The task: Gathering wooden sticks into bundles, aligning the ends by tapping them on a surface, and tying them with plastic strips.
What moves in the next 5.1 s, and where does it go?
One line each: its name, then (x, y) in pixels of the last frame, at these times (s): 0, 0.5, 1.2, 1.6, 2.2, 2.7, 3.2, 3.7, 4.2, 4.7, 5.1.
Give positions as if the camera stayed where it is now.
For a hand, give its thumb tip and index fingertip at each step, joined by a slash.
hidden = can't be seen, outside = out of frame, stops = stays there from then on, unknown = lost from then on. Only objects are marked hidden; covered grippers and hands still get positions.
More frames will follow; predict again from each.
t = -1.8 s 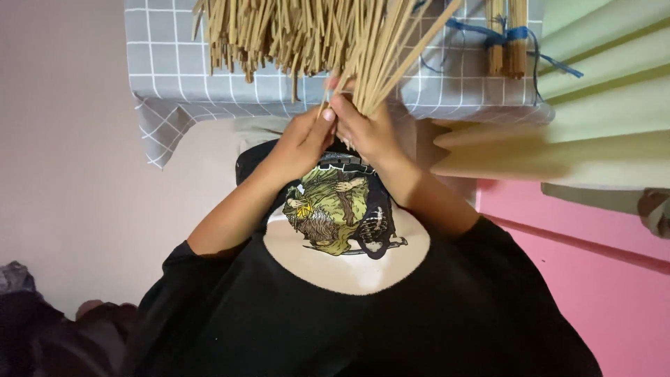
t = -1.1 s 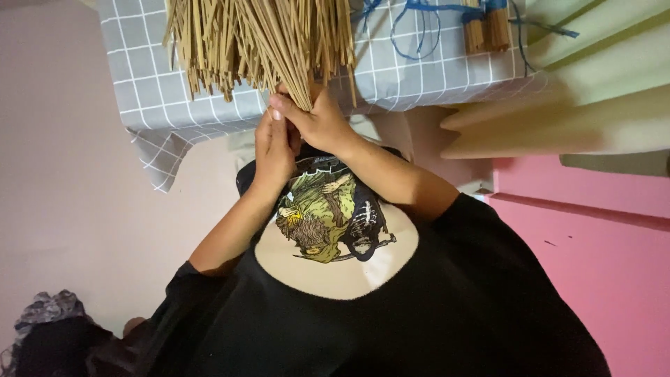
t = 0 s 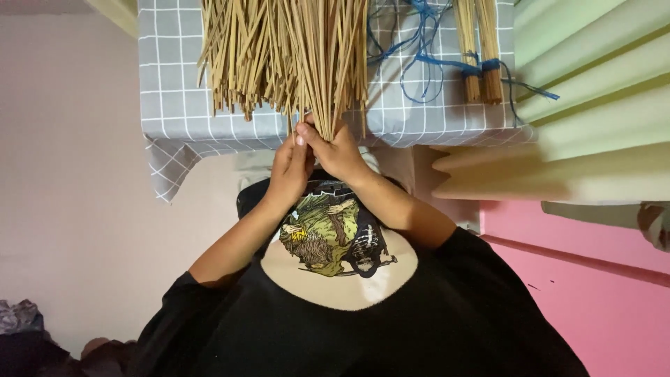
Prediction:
bundle of thin wooden sticks: (322, 68) (328, 60) (387, 43) (434, 39) (464, 33) (427, 16) (424, 23) (534, 9) outside outside (473, 5)
left hand: (297, 131)/(315, 153) (299, 131)/(318, 153) (317, 138)/(327, 130) (303, 131)/(316, 123) (299, 130)/(321, 124) (307, 134)/(326, 137) (333, 106)/(344, 116) (286, 134)/(292, 128) outside/(209, 2) outside outside
right hand: (298, 121)/(300, 124) (302, 123)/(303, 127) (327, 102)/(325, 114) (356, 89)/(351, 77) (404, 66)/(393, 61) (389, 56)/(394, 78) (359, 63)/(351, 58) (453, 23)/(460, 21) (398, 58)/(403, 65) (401, 62)/(404, 77) (401, 64)/(405, 79)

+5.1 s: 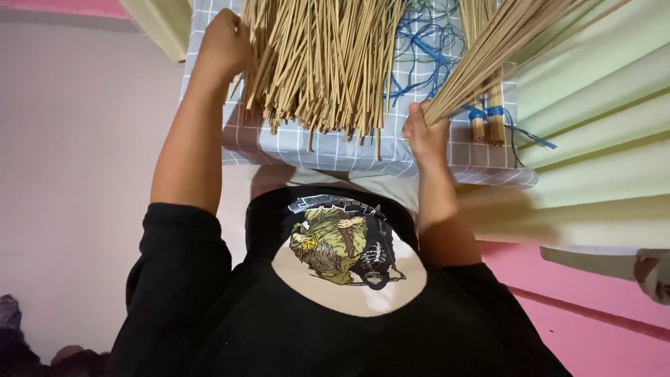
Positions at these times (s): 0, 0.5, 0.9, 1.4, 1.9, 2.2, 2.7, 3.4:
bundle of thin wooden sticks: (479, 61) (466, 67) (488, 81) (452, 71) (266, 67) (287, 89) (263, 89) (214, 100)
left hand: (240, 26)/(238, 26) (295, 84)/(303, 84) (370, 141)/(366, 126) (357, 144)/(356, 134) (348, 96)/(353, 103) (347, 107)/(344, 101) (289, 79)/(304, 113) (276, 96)/(286, 140)
right hand: (413, 104)/(415, 117) (408, 96)/(401, 84) (416, 95)/(406, 106) (409, 106)/(408, 110) (358, 138)/(358, 118) (350, 143)/(345, 137) (328, 165)/(332, 127) (327, 165)/(334, 162)

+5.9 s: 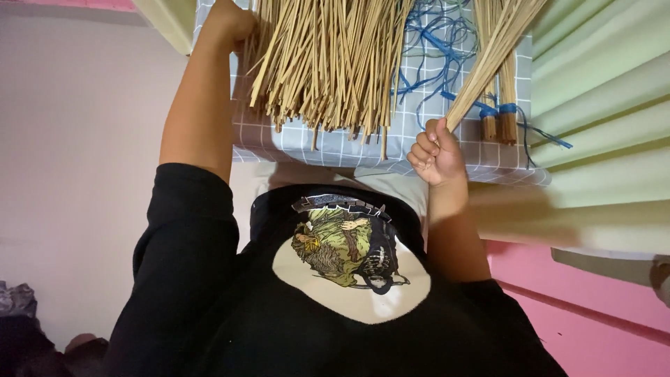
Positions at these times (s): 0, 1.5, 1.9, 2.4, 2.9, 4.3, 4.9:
bundle of thin wooden sticks: (490, 61) (487, 56) (365, 73) (370, 82) (315, 76) (487, 47) (476, 58)
left hand: outside/(248, 0) outside/(224, 8) (319, 63)/(336, 98) (330, 96)/(350, 96) (375, 149)/(363, 114) (248, 21)/(223, 24) (243, 38)/(229, 28)
right hand: (446, 121)/(436, 140) (440, 114)/(430, 134) (346, 150)/(342, 147) (333, 172)/(334, 191) (320, 166)/(337, 188) (423, 92)/(422, 106) (420, 95)/(418, 109)

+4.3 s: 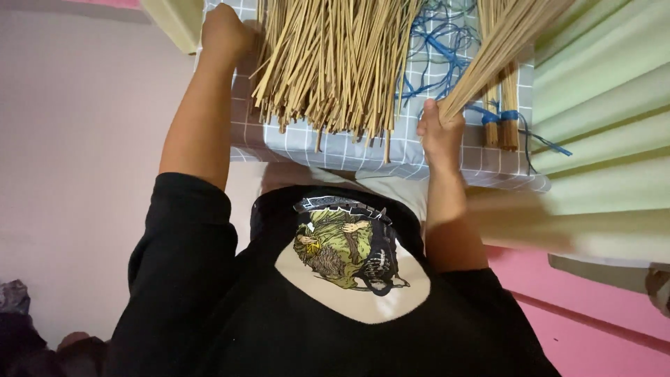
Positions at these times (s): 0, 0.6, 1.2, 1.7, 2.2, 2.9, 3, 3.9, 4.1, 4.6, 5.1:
bundle of thin wooden sticks: (492, 58) (482, 68) (483, 70) (464, 62) (399, 89) (296, 72) (250, 69) (219, 64) (225, 67) (212, 77) (123, 45)
left hand: (256, 27)/(232, 30) (251, 44)/(237, 33) (222, 31)/(217, 35) (197, 27)/(229, 65) (346, 102)/(381, 84) (362, 155)/(340, 151) (319, 112)/(322, 144) (272, 72)/(297, 113) (334, 101)/(325, 117) (363, 165)/(340, 166) (189, 47)/(200, 39)
right hand: (429, 100)/(427, 114) (425, 103)/(424, 116) (426, 104)/(425, 118) (414, 103)/(410, 121) (346, 176)/(332, 180) (323, 185)/(348, 192) (321, 198)/(332, 185) (329, 144)/(347, 111) (345, 141)/(351, 134) (340, 184)/(341, 180) (393, 148)/(403, 112)

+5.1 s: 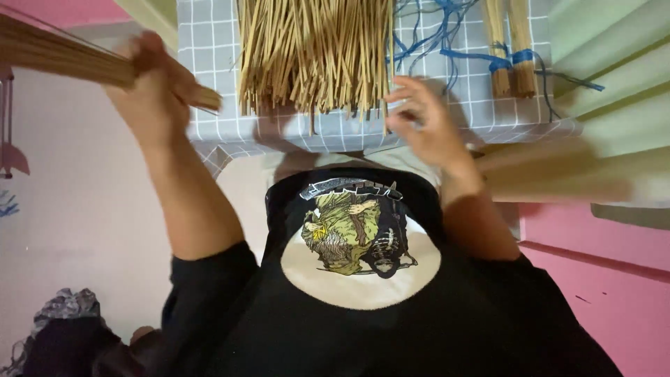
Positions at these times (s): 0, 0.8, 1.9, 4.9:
bundle of thin wooden sticks: (89, 65) (89, 118) (211, 60) (283, 109)
left hand: (156, 53)/(162, 42) (134, 82)/(148, 103) (346, 149)/(341, 134) (394, 107)/(365, 78)
right hand: (388, 119)/(393, 77) (389, 124)/(389, 108) (331, 169)/(334, 173) outside

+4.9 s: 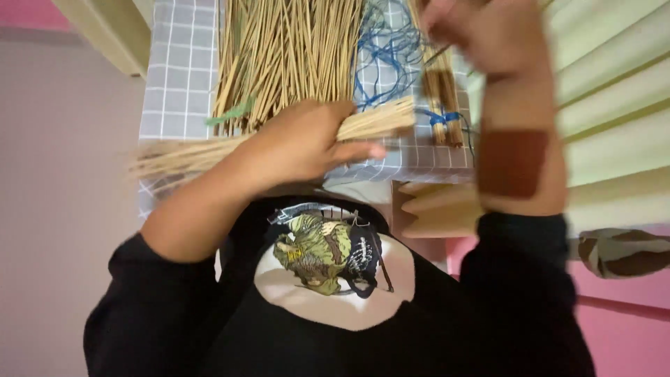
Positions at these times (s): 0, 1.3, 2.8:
bundle of thin wooden sticks: (272, 141) (231, 140) (205, 117)
green plastic strip: (234, 113) (352, 185) (363, 170)
left hand: (377, 150)/(347, 123) (372, 166)/(370, 116) (336, 133)/(331, 115)
right hand: (409, 29)/(407, 16) (370, 61)/(377, 72) (357, 124)/(356, 120)

